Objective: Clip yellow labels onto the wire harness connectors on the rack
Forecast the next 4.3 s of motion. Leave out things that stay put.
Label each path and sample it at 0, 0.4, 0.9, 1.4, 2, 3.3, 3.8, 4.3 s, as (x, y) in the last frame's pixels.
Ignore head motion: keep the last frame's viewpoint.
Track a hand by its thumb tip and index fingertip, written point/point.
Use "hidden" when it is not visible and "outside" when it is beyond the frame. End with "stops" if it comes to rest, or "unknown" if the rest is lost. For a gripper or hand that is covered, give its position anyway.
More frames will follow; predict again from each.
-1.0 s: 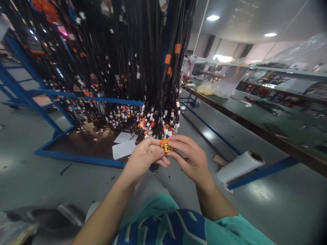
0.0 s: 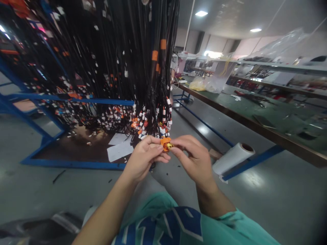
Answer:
orange harness connector: (165, 143) (168, 142) (167, 142) (162, 147) (159, 147) (234, 132) (168, 181) (185, 171)
bundle of black wire harnesses: (153, 102) (153, 102) (153, 102) (153, 102) (153, 102) (155, 124) (142, 124) (138, 123)
left hand: (169, 147)/(162, 144) (173, 148)/(166, 145) (171, 148)/(163, 146) (165, 154)/(158, 149) (162, 155)/(154, 150) (159, 141)/(159, 143) (134, 145)/(130, 143) (121, 156)/(121, 159)
right hand: (173, 147)/(169, 144) (172, 146)/(170, 145) (171, 146)/(171, 142) (163, 152)/(162, 145) (163, 152)/(157, 144) (218, 138)/(199, 122) (142, 158)/(140, 140) (160, 153)/(154, 135)

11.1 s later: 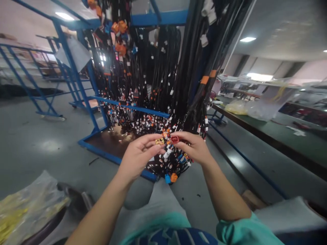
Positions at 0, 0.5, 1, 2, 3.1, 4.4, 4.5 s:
red harness connector: (175, 139) (180, 140) (194, 133) (221, 120) (184, 112) (165, 98) (165, 97)
yellow clip label: (160, 142) (176, 143) (169, 143) (136, 157) hidden hidden hidden
left hand: (163, 146)/(162, 137) (176, 148)/(176, 143) (173, 146)/(166, 141) (137, 157)/(137, 155) (208, 166)/(205, 159) (180, 160)/(178, 165) (181, 159)/(178, 168)
right hand: (175, 142)/(169, 137) (181, 144)/(175, 138) (190, 138)/(187, 130) (225, 118)/(211, 113) (188, 115)/(174, 108) (161, 104)/(156, 95) (162, 103)/(157, 94)

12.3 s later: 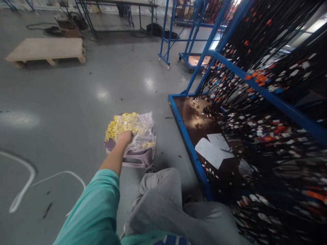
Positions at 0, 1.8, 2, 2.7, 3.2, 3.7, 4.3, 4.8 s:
left hand: (133, 137)/(130, 136) (249, 215)/(240, 214) unknown

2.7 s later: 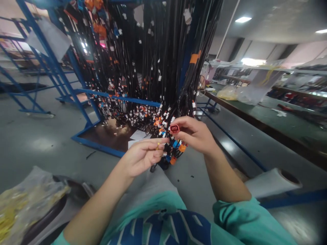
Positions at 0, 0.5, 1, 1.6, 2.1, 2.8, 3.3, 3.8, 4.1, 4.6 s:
red harness connector: (175, 129) (168, 133) (168, 130) (181, 126) (181, 128) (180, 128) (179, 128) (182, 120) (178, 119) (176, 119)
handful of small yellow labels: (159, 144) (158, 142) (164, 136) hidden hidden (181, 140) (179, 140) (185, 140) hidden hidden
left hand: (159, 147)/(168, 140) (164, 142)/(158, 142) (167, 136)/(161, 136) (178, 135)/(181, 135) (188, 133)/(189, 137) (180, 137)/(185, 124) (179, 126)/(184, 121) (181, 121)/(181, 124) (177, 121)/(179, 116) (178, 123)/(175, 119)
right hand: (174, 133)/(170, 128) (169, 136)/(165, 133) (168, 134)/(164, 130) (180, 127)/(178, 127) (178, 131)/(177, 128) (178, 128)/(176, 126) (178, 130)/(178, 127) (179, 131)/(178, 129) (173, 148)/(171, 149) (181, 145)/(175, 141)

